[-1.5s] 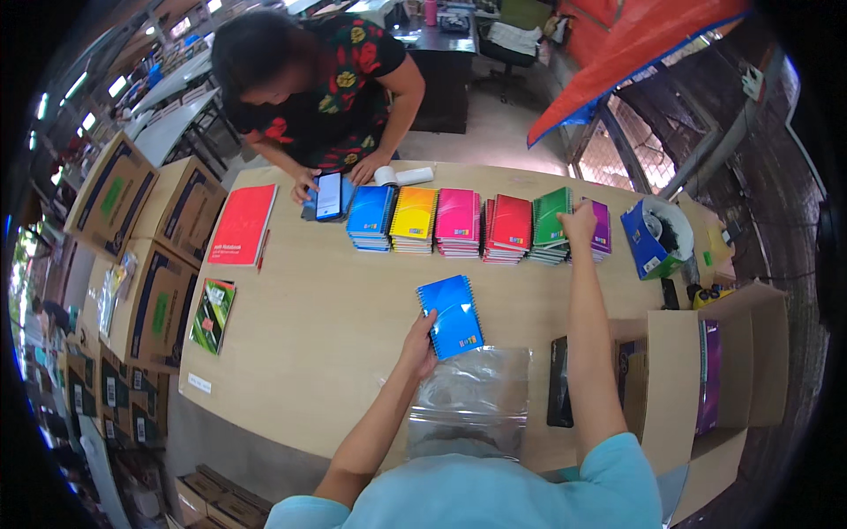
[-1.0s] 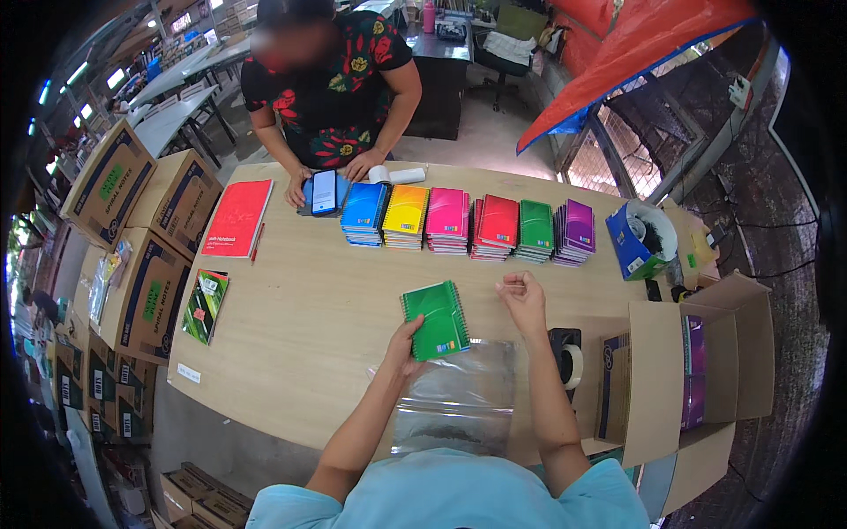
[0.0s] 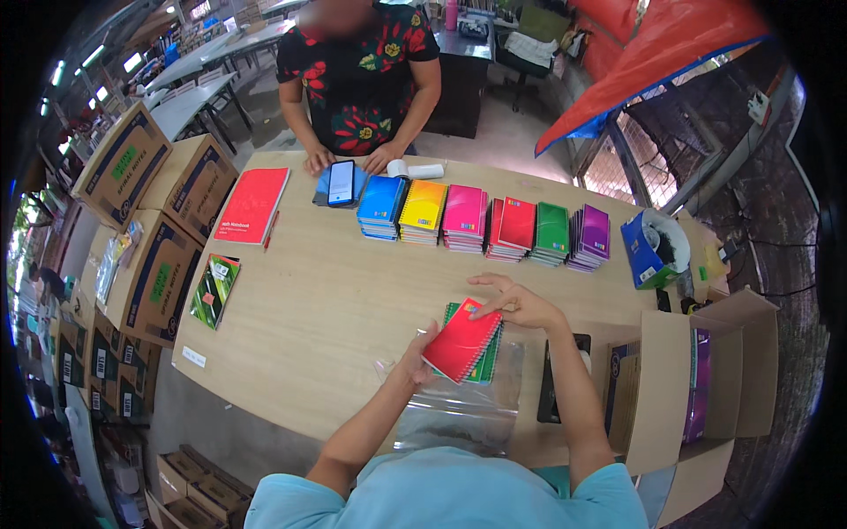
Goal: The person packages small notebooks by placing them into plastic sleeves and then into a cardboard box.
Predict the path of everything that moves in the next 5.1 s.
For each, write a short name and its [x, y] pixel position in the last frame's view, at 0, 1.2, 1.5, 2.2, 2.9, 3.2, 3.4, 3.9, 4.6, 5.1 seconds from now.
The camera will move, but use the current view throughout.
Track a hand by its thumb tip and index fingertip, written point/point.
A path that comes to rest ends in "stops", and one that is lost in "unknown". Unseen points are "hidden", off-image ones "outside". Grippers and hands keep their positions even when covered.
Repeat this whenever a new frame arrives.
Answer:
stack of small spiral notebooks: [468, 344] [387, 329] [416, 352] [423, 372] [426, 377] [444, 391] [437, 390] [452, 383] [445, 375] [453, 386]
red spiral notebook: [462, 340] [385, 325] [416, 347] [426, 369] [428, 375] [444, 388] [438, 387] [453, 381] [446, 371] [452, 386]
yellow spiral notebook: [423, 205] [427, 186] [488, 315] [524, 436] outside outside [516, 491] [442, 435] [524, 430] [501, 454]
left hand: [444, 330]/[466, 329] [379, 328]/[390, 324] [411, 345]/[422, 344] [431, 370]/[432, 372] [421, 374]/[425, 378] [436, 388]/[441, 383] [434, 391]/[439, 385] [445, 382]/[454, 383] [440, 372]/[445, 370] [449, 388]/[450, 374]
right hand: [504, 302]/[491, 288] [431, 196]/[433, 195] [486, 335]/[486, 318] [521, 448]/[527, 417] outside outside [527, 496]/[529, 476] [449, 447]/[435, 420] [519, 439]/[514, 428] [520, 462]/[526, 437]

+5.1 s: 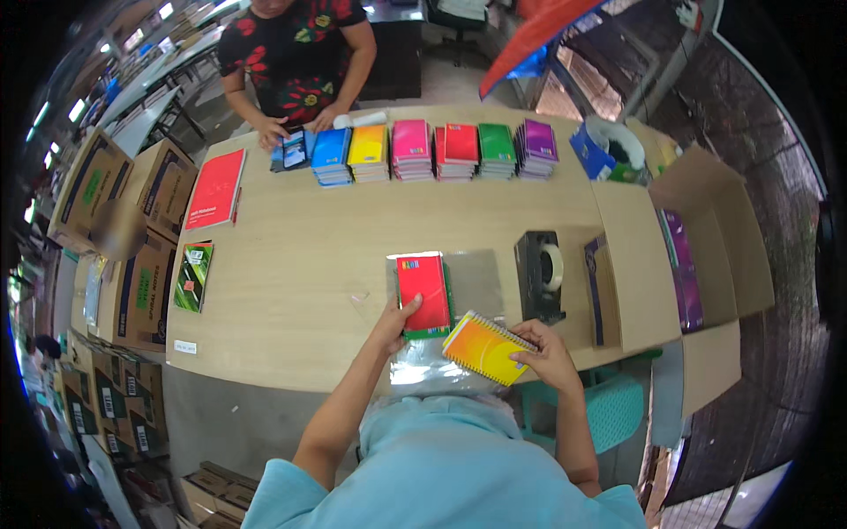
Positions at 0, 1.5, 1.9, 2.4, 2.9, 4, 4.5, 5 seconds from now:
stack of small spiral notebooks: [423, 295] [437, 296] [439, 297] [446, 301] [447, 308] [428, 296] [428, 299] [411, 296]
left hand: [419, 294]/[419, 285] [431, 313]/[421, 282] [435, 315]/[427, 283] [436, 317]/[428, 289] [434, 322]/[433, 296] [429, 313]/[421, 285] [429, 317]/[421, 289] [418, 314]/[406, 289]
right hand: [511, 355]/[510, 326] [430, 308]/[437, 276] [435, 312]/[439, 282] [436, 317]/[444, 288] [440, 319]/[448, 289] [427, 311]/[440, 284] [427, 314]/[438, 288] [413, 307]/[426, 280]

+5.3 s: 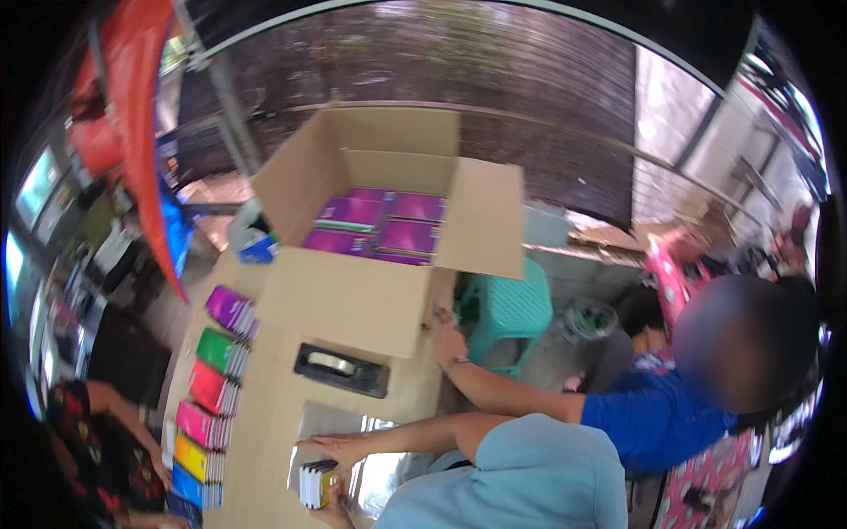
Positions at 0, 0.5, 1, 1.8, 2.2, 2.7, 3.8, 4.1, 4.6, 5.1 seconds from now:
stack of small spiral notebooks: [316, 484] [315, 478] [332, 478] [352, 466] [359, 459] [331, 468] [361, 462] [350, 460] stops
yellow spiral notebook: [326, 488] [309, 483] [328, 481] [352, 469] [360, 464] [333, 472] [361, 466] [349, 464] stops
left hand: [329, 485]/[306, 481] [315, 474]/[306, 467] [315, 480]/[324, 469] [346, 470]/[348, 457] [353, 473]/[356, 459] [339, 487]/[345, 472] [348, 471]/[360, 460] [341, 464]/[353, 451] stops
right hand: [331, 477]/[299, 445] [366, 464]/[349, 439] [358, 471]/[331, 458] [319, 486]/[294, 472] [373, 448]/[347, 431] [390, 451]/[358, 434] [402, 447]/[374, 431] [401, 451]/[375, 432] [411, 458]/[386, 440] [446, 448]/[431, 437]

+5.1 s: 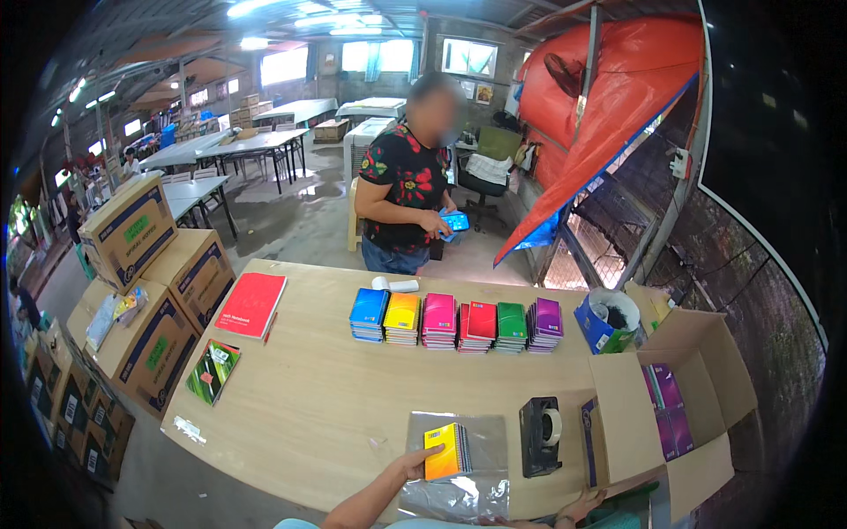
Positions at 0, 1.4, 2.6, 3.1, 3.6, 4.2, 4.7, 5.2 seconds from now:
left hand: [441, 446]/[449, 452] [438, 454]/[438, 449] [447, 453]/[443, 448] [455, 450]/[447, 450] [458, 453]/[452, 453] [449, 450]/[447, 450] stops
right hand: [476, 526]/[479, 511] [473, 454]/[479, 441] [476, 479]/[493, 449] [489, 511]/[481, 477] outside/[482, 506] outside/[474, 514] [442, 518]/[435, 514] [482, 462]/[477, 462]

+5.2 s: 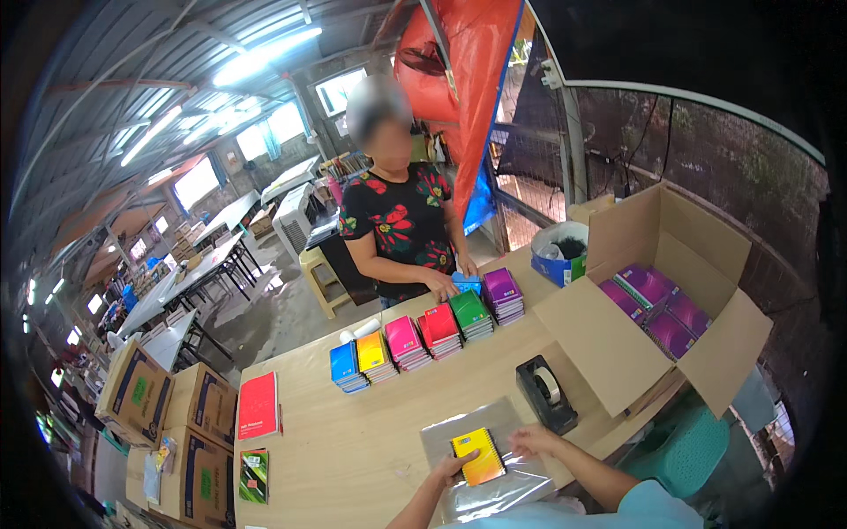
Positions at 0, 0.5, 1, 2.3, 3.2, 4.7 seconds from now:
stack of small spiral notebooks: [478, 456] [476, 465] [488, 432] [488, 429] [439, 442] [451, 441]
yellow spiral notebook: [478, 456] [474, 465] hidden [501, 428] [439, 442] [468, 460]
pink spiral notebook: [402, 337] [402, 337] [402, 337] [402, 337] [402, 337] [452, 442]
left hand: [476, 452]/[476, 451] [476, 455]/[475, 455] [471, 428]/[470, 431] [480, 436]/[480, 430] [426, 434]/[435, 433] [442, 434]/[447, 436]
right hand: [507, 444]/[507, 445] [484, 440]/[491, 447] [495, 410]/[476, 427] [501, 406]/[477, 419] [443, 388]/[445, 378] [474, 324]/[470, 311]

